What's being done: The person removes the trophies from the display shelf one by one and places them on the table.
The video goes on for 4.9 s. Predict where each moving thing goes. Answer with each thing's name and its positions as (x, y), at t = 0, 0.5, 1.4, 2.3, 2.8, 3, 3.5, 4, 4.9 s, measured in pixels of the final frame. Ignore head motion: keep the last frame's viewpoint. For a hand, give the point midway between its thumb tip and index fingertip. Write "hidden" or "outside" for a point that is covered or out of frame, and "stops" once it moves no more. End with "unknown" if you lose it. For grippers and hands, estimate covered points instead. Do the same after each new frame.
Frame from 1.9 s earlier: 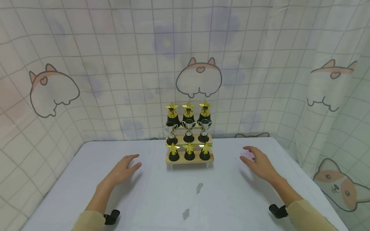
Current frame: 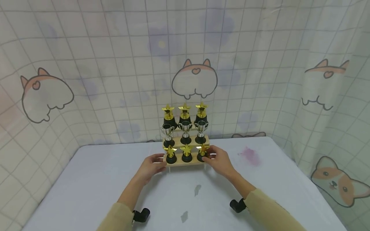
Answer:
small gold star trophy: (202, 153) (202, 152) (202, 155) (194, 165) (188, 172) (186, 174) (183, 176) (181, 177) (172, 176)
right hand: (202, 153) (201, 154) (201, 156) (193, 166) (188, 172) (186, 175) (183, 176) (183, 175) (174, 176)

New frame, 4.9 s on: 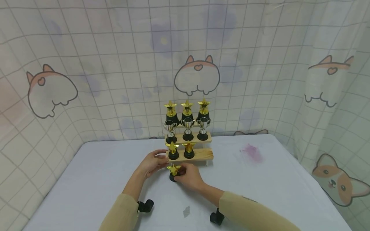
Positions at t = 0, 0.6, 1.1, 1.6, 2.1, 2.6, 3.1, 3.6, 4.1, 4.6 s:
right hand: (176, 172) (176, 171) (185, 167) (193, 158) (194, 151) (191, 151) stops

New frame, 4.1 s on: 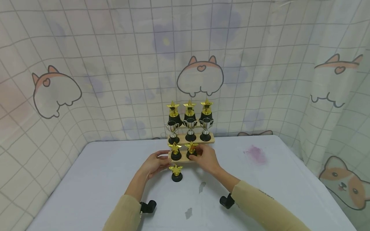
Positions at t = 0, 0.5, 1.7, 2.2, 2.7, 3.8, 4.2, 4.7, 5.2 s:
small gold star trophy: (191, 151) (192, 152) (192, 163) (194, 169) (194, 171) stops
right hand: (191, 152) (192, 154) (191, 164) (192, 170) (193, 173) (192, 173) (192, 171) (196, 170) (201, 159)

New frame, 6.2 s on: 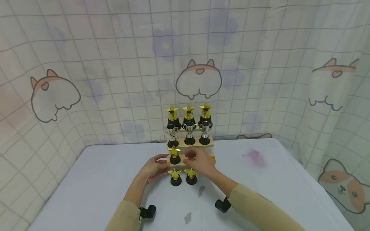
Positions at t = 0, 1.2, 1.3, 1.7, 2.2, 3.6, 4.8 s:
small gold star trophy: (175, 155) (174, 154) (174, 155) (174, 155) (176, 155) (189, 154) (202, 159)
right hand: (184, 156) (175, 155) (175, 155) (175, 155) (177, 156) (189, 155) (201, 160)

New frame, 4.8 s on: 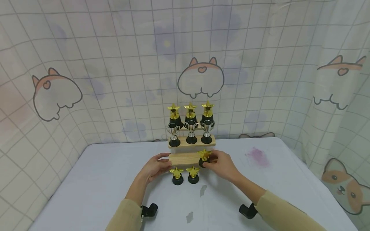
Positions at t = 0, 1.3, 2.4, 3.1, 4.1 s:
small gold star trophy: (204, 158) (208, 169) (208, 174) stops
right hand: (203, 159) (207, 169) (207, 174) stops

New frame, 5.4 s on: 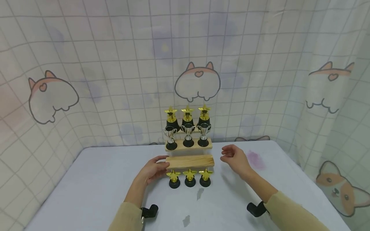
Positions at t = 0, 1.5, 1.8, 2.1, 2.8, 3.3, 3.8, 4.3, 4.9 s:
silver cup trophy: (204, 135) (204, 135) (203, 135) (204, 135) (203, 136) (204, 136) (205, 139) (204, 144) (202, 151)
right hand: (220, 152) (206, 138) (203, 137) (202, 136) (201, 137) (202, 137) (202, 141) (201, 146) (199, 152)

